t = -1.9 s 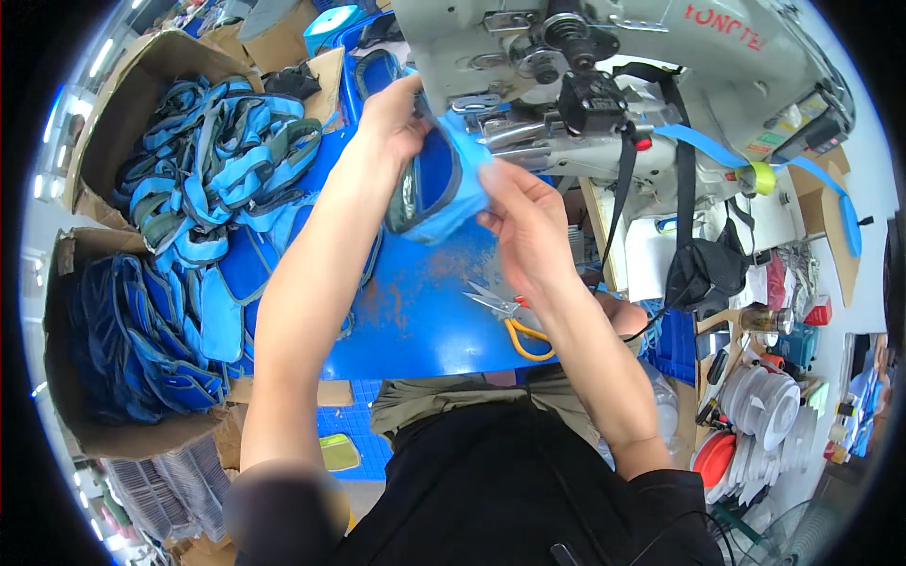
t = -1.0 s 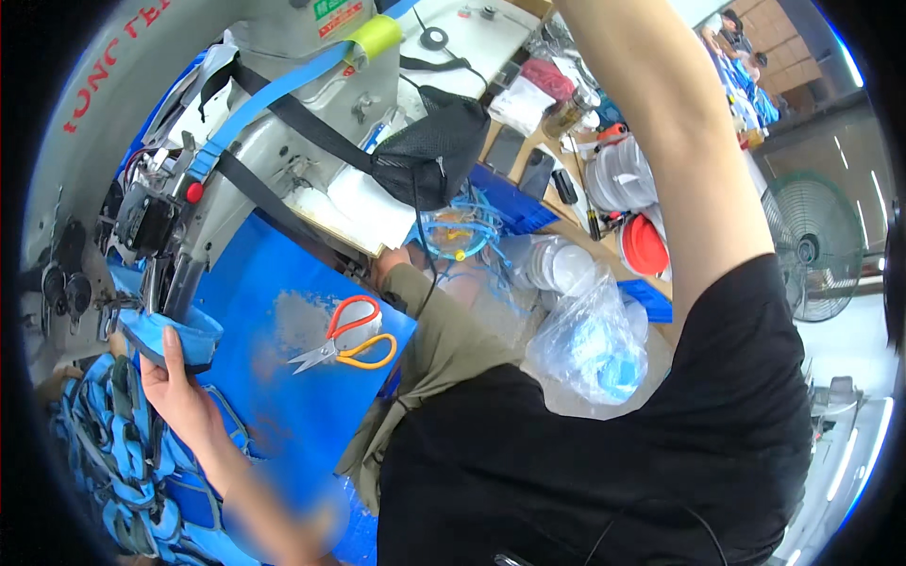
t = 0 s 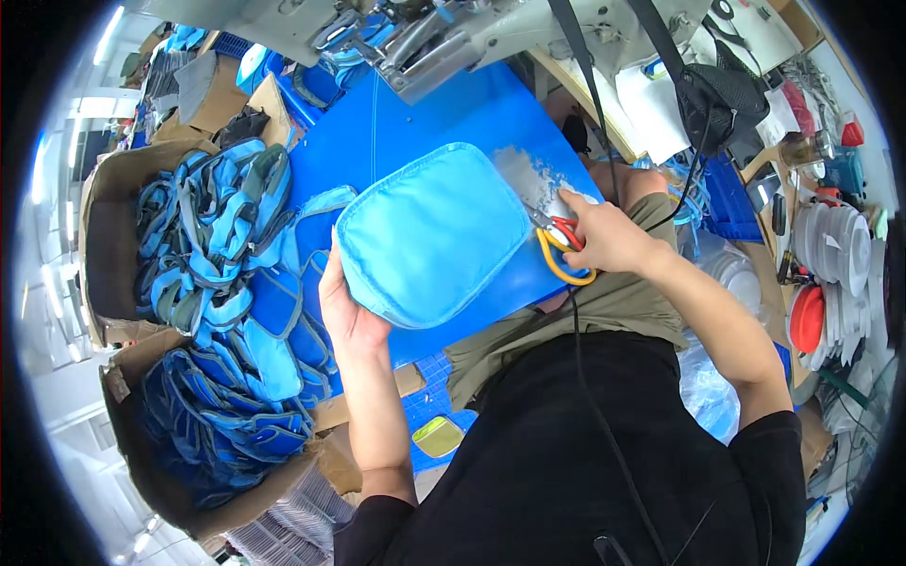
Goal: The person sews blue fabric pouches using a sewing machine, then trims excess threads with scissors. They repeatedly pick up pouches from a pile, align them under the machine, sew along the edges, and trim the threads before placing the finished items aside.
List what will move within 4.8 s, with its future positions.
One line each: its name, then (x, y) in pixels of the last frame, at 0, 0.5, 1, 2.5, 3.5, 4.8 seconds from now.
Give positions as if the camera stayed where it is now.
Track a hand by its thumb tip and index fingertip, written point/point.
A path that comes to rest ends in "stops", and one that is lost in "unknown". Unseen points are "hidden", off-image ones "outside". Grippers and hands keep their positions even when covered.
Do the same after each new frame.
blue and grey fabric pouch: (429, 235) (417, 238) (440, 282) (538, 363) (539, 334) (536, 296)
scissors with red and yellow handles: (553, 235) (478, 209) (534, 206) (541, 200) stops
left hand: (333, 240)/(354, 217) (367, 231)/(381, 214) (407, 248)/(393, 226) (520, 373)/(530, 355) (514, 338)/(526, 333) (497, 283)/(488, 266)
right hand: (573, 254)/(561, 205) (489, 250)/(488, 192) (555, 224)/(550, 191) (532, 313)/(564, 316) (552, 279)/(587, 302) (543, 237)/(540, 258)

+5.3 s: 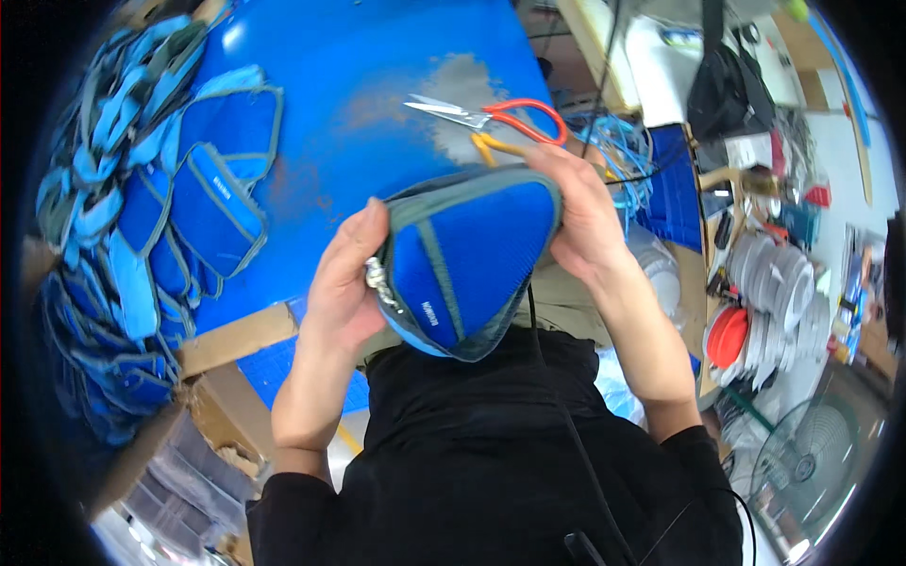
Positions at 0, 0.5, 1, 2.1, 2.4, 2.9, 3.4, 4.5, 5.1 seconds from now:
blue and grey fabric pouch: (464, 262) (459, 245) (459, 245) (400, 178) (388, 190) (350, 175) (210, 73) (204, 20) (184, 19)
left hand: (364, 204)/(419, 204) (366, 205)/(418, 218) (365, 197)/(425, 220) (297, 179)/(296, 159) (209, 239)/(298, 176) (273, 307)/(303, 192) (201, 197)/(207, 111) (175, 132)/(180, 69) (174, 121)/(168, 63)
right hand: (532, 149)/(513, 158) (547, 151)/(559, 181) (546, 158)/(548, 180) (529, 192)/(552, 191) (558, 170)/(586, 191) (506, 33)/(396, 41) (371, 30)/(368, 34) outside outside/(352, 4)

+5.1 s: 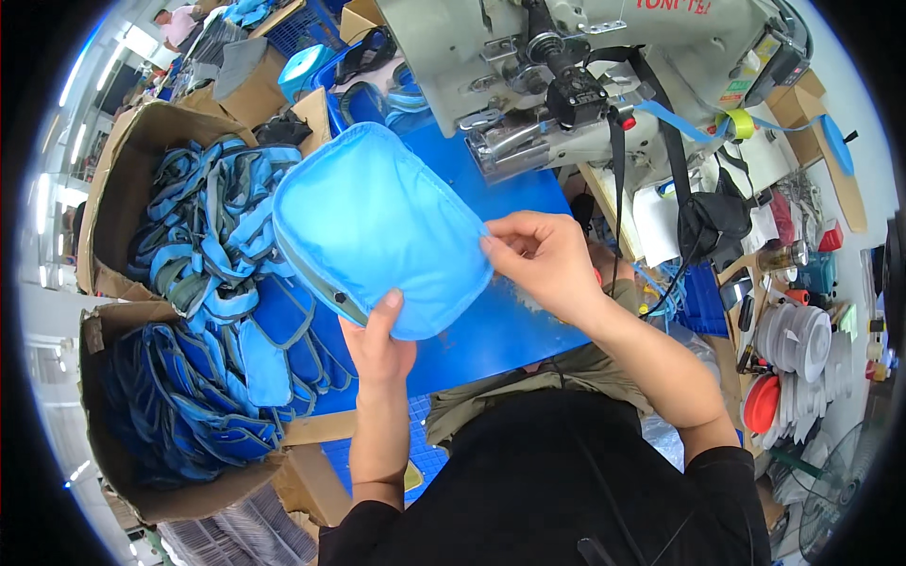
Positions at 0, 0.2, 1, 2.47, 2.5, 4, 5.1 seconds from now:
blue and grey fabric pouch: (382, 229) (392, 212) (435, 162) (406, 161) (404, 160) (400, 153) (390, 170)
left hand: (395, 297)/(363, 246) (382, 273)/(358, 224) (382, 169)/(379, 147) (474, 213)/(461, 192) (472, 214)/(460, 193) (467, 200)/(457, 177) (475, 189)/(460, 167)
right hand: (483, 243)/(481, 243) (486, 230)/(478, 219) (493, 169)/(489, 168) (487, 180)/(490, 177) (487, 181)/(491, 177) (482, 167)/(484, 173) (627, 165)/(614, 164)

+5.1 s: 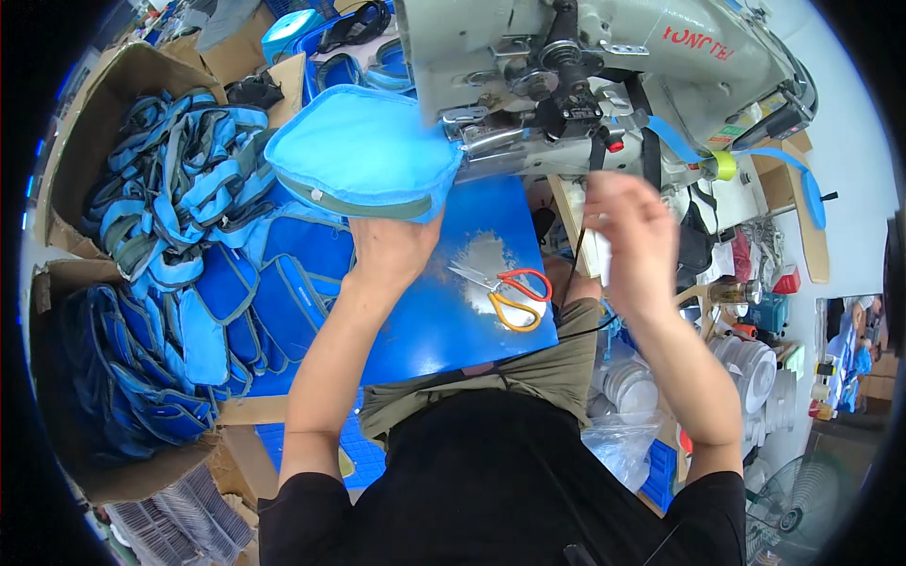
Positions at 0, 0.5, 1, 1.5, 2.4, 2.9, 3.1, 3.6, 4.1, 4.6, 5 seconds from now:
blue and grey fabric pouch: (364, 153) (379, 148) (364, 195) (385, 240) (352, 231) (346, 82) stops
scissors with red and yellow handles: (503, 290) (503, 290) (503, 290) (503, 291) (467, 272) (548, 287) (572, 243) (561, 225) (514, 234) (478, 243) (495, 293)
left hand: (443, 183)/(432, 158) (467, 185)/(447, 161) (412, 243)/(401, 223) (365, 276)/(374, 249) (349, 241)/(351, 218) (465, 174)/(443, 135) (469, 169)/(447, 134) (463, 156)/(453, 152) (460, 160)/(452, 158) (453, 149)/(447, 150) (476, 152)/(468, 154)
right hand: (607, 186)/(592, 182) (832, 83)/(834, 88) (823, 117)/(814, 114) (525, 312)/(520, 275) (465, 299)/(466, 251) (562, 290)/(536, 243) (597, 241)/(552, 208) (581, 221)/(534, 200) (548, 235)/(505, 209) (487, 239)/(479, 203) (491, 305)/(509, 257)

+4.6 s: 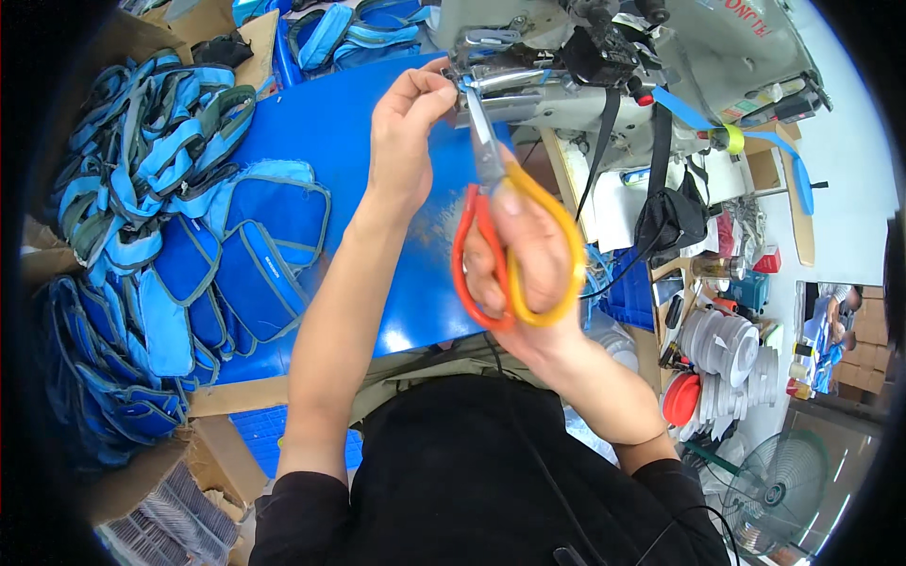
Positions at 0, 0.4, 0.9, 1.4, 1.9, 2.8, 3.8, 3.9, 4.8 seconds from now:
scissors with red and yellow handles: (495, 191) (507, 254) (487, 234) stops
blue and grey zippered fabric loop: hidden hidden hidden (122, 192) (64, 189) (309, 360) (393, 285) (391, 285) (413, 288)
tangled bunch of blue and grey fabric loops: (198, 130) (198, 130) (198, 130) (198, 130) (138, 171) (229, 203) (229, 183) (229, 195) (249, 189)
left hand: (452, 91)/(444, 92) (478, 96)/(467, 100) (300, 151)/(288, 147) (136, 223)/(132, 213) unknown
right hand: (503, 188)/(483, 151) (490, 271)/(508, 216) (503, 277)/(502, 248) (507, 278)/(507, 257) (508, 284)/(509, 261) (503, 284)/(500, 260) (399, 328)/(390, 293) (399, 330)/(392, 295) (416, 319)/(405, 297)

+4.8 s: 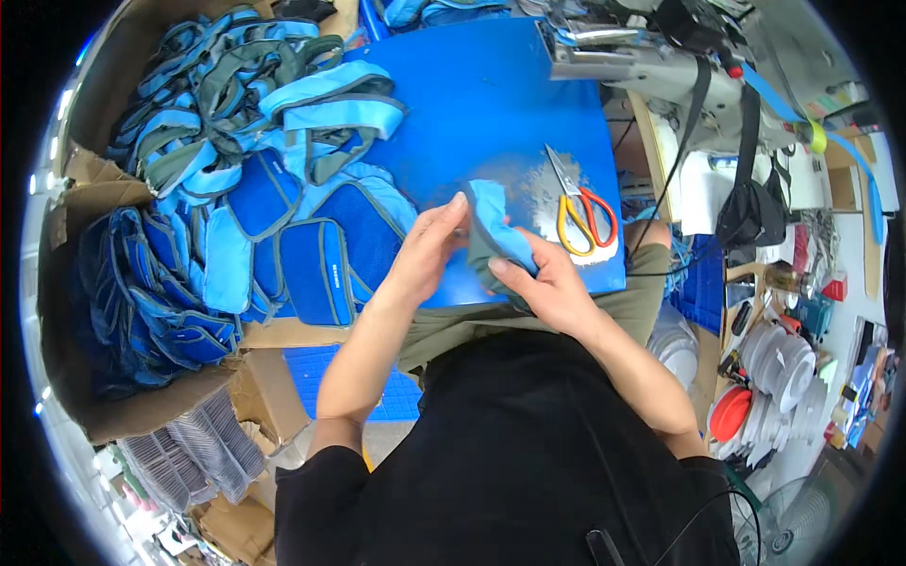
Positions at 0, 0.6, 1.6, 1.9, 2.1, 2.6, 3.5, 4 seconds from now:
blue and grey zippered fabric loop: (495, 236) (499, 207) (550, 214) (462, 207) (471, 191) (478, 216) (501, 222) (507, 202)
left hand: (462, 202)/(491, 208) (515, 179)/(551, 139) (521, 261)/(546, 264) (356, 98)/(403, 87) (331, 90)/(392, 69) (326, 102)/(388, 75) (451, 166)/(505, 172) (481, 156)/(480, 111)
right hand: (494, 267)/(486, 244) (512, 239)/(486, 224) (555, 153)/(535, 163) (515, 326)/(535, 320) (549, 327)/(574, 318) (570, 358)/(589, 351) (526, 265)/(537, 257) (526, 248)/(539, 247)

